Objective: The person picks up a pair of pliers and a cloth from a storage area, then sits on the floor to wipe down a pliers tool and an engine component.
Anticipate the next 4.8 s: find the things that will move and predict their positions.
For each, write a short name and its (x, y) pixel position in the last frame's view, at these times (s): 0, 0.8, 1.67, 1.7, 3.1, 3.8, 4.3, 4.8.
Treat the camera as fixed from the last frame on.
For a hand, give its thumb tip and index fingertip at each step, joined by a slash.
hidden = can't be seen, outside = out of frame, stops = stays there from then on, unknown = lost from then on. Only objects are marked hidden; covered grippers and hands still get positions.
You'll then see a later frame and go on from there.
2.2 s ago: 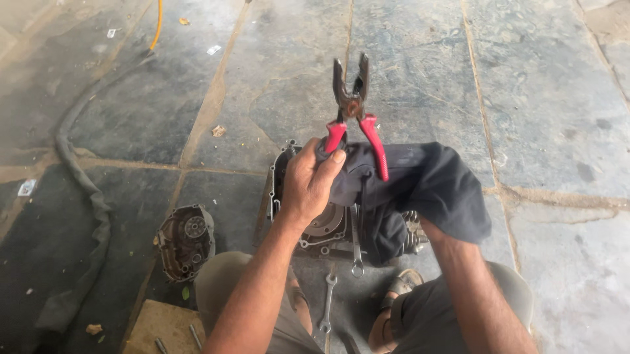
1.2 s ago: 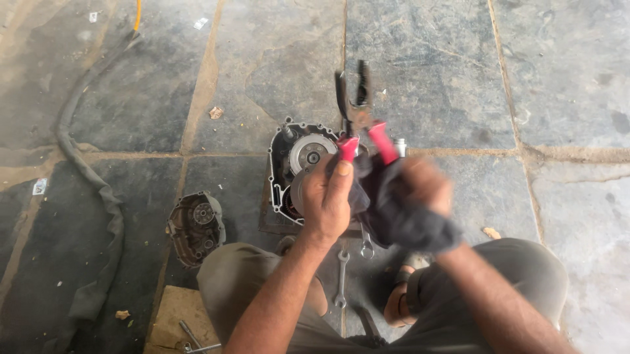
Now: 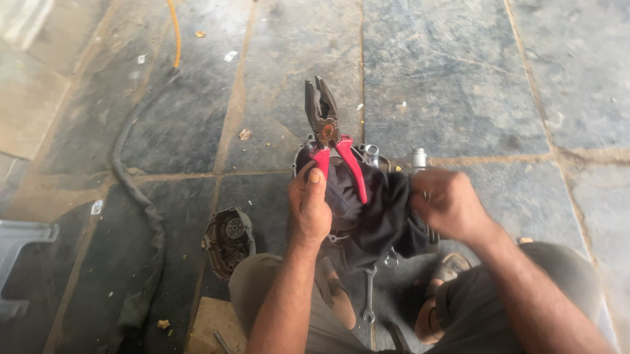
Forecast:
red-handled pliers: (329, 138) (382, 154) (302, 139) (296, 139) (236, 144) (376, 150) (374, 129) (404, 157)
dark grey cloth: (379, 214) (392, 215) (341, 229) (340, 232) (317, 267) (372, 223) (368, 235) (386, 218)
left hand: (315, 171)/(335, 166) (365, 186)/(371, 204) (299, 182)/(320, 181) (294, 180)/(314, 179) (239, 186)/(272, 168) (373, 185)/(379, 191) (371, 173)/(361, 174) (382, 184)/(383, 189)
right hand: (413, 200)/(410, 198) (406, 176)/(415, 155) (350, 277)/(345, 267) (351, 285)/(347, 275) (338, 343)/(325, 330) (383, 208)/(376, 190) (423, 160)/(427, 156) (394, 200)/(388, 173)

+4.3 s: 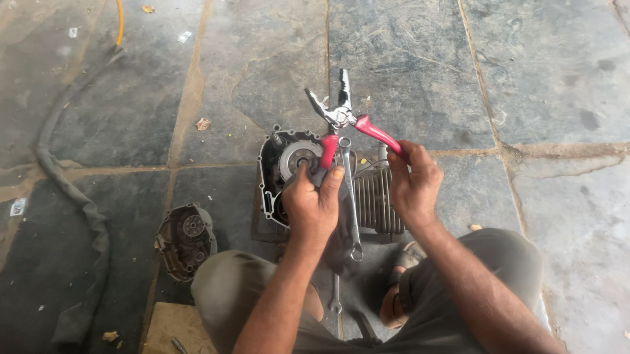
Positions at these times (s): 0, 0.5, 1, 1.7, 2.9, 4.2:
red-handled pliers: (341, 122) (371, 151) (366, 142) (359, 137) (351, 150) (360, 152)
dark grey cloth: (337, 231) (355, 213) (362, 217) (353, 212) (352, 222) (352, 209)
left hand: (339, 168)/(329, 168) (350, 178)/(351, 184) (354, 175)/(350, 191) (343, 173)/(348, 185) (335, 179)/(344, 200) (337, 188)/(345, 210)
right hand: (388, 154)/(392, 150) (361, 194)/(355, 167) (368, 172)/(374, 147) (372, 154)/(370, 150) (355, 190)/(357, 180) (381, 155)/(383, 146)

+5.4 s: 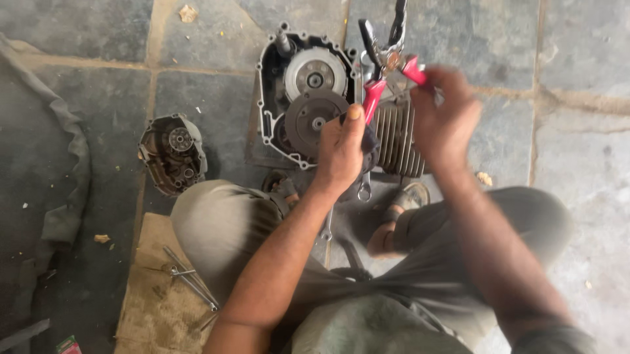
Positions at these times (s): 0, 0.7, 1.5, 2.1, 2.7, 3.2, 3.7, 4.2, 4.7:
red-handled pliers: (390, 65) (386, 60) (384, 50) (380, 56) (382, 58) (374, 57) (376, 53) (386, 61) (385, 63)
left hand: (352, 114)/(357, 145) (348, 107)/(353, 141) (346, 99)/(351, 134) (347, 98)/(353, 131) (355, 102)/(363, 127) (350, 98)/(360, 124) (350, 96)/(363, 123) (356, 101)/(357, 137) (359, 105)/(370, 132)
right hand: (418, 84)/(425, 69) (402, 100)/(409, 86) (408, 92)/(422, 64) (408, 100)/(408, 95) (402, 102)/(402, 96) (391, 106)/(392, 92) (393, 106)/(393, 94) (409, 93)/(412, 80) (395, 116)/(397, 104)

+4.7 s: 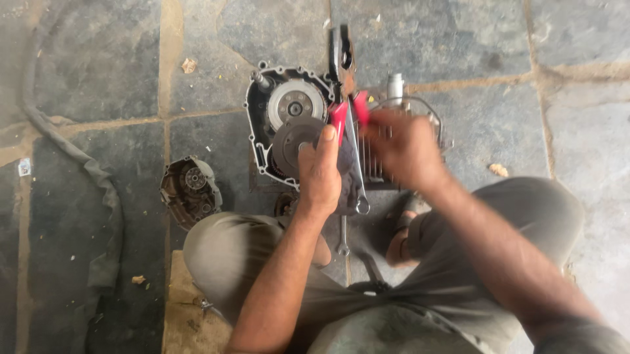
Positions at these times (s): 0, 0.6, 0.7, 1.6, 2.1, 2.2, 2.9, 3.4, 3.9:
red-handled pliers: (345, 90) (357, 93) (353, 96) (356, 88) (358, 98) (352, 105) (333, 96) (344, 100) (357, 103)
dark grey cloth: (346, 177) (353, 177) (349, 177) (350, 173) (352, 181) (350, 183) (338, 192) (352, 195) (354, 176)
left hand: (326, 133)/(344, 154) (338, 134)/(346, 163) (338, 130)/(351, 153) (335, 131)/(347, 160) (338, 139)/(350, 168) (333, 137)/(348, 162) (314, 128)/(315, 135) (336, 162)/(336, 149) (345, 140)/(352, 172)
right hand: (366, 136)/(368, 123) (373, 101)/(379, 84) (356, 145)/(354, 126) (369, 98)/(375, 83) (370, 110)/(372, 96) (351, 148)/(354, 135) (363, 110)/(367, 91) (363, 110)/(367, 86) (354, 117)/(361, 114)

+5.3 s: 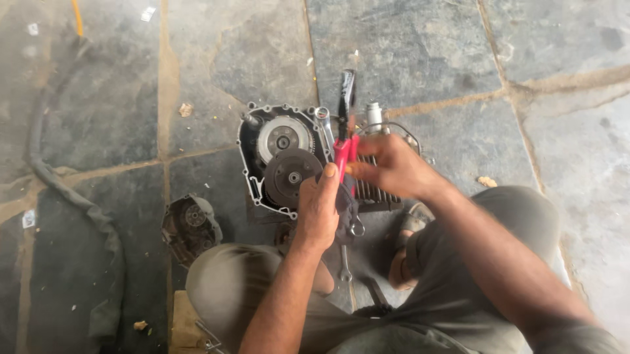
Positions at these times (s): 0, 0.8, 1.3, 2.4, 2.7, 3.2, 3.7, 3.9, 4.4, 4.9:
red-handled pliers: (346, 133) (341, 127) (341, 131) (338, 130) (340, 123) (341, 128) (336, 123) (340, 126) stops
left hand: (327, 166)/(348, 186) (321, 163)/(327, 191) (323, 166)/(329, 193) (318, 167)/(326, 193) (321, 163)/(327, 194) (323, 167)/(332, 195) (319, 161)/(328, 191) (322, 164)/(326, 197) (321, 166)/(326, 197) (326, 162)/(334, 193)
right hand: (348, 159)/(345, 142) (342, 157)/(346, 146) (340, 160)/(339, 144) (348, 147)/(351, 135) (346, 146)/(350, 137) (345, 149)/(350, 140) (345, 149)/(349, 141) (347, 142)/(352, 127) (346, 148)/(351, 135) (345, 148)/(351, 143)

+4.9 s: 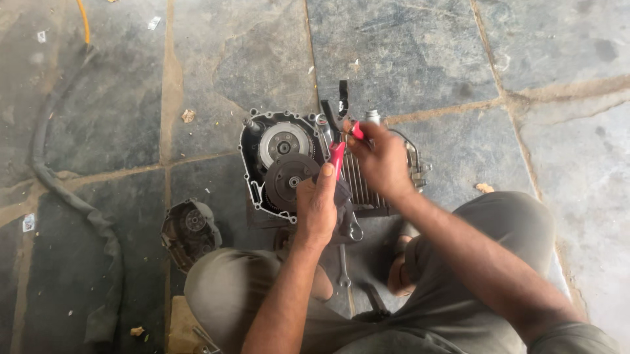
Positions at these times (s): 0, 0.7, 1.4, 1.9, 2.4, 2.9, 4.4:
left hand: (328, 165)/(335, 195) (329, 169)/(338, 195) (330, 165)/(336, 194) (323, 167)/(326, 199) (315, 166)/(318, 195) (321, 161)/(323, 191) (319, 166)/(331, 190)
right hand: (346, 152)/(352, 147) (346, 153)/(346, 141) (349, 147)/(351, 131) (348, 158)/(352, 146) (343, 161)/(346, 146) (342, 160)/(347, 145) (347, 155)/(353, 142)

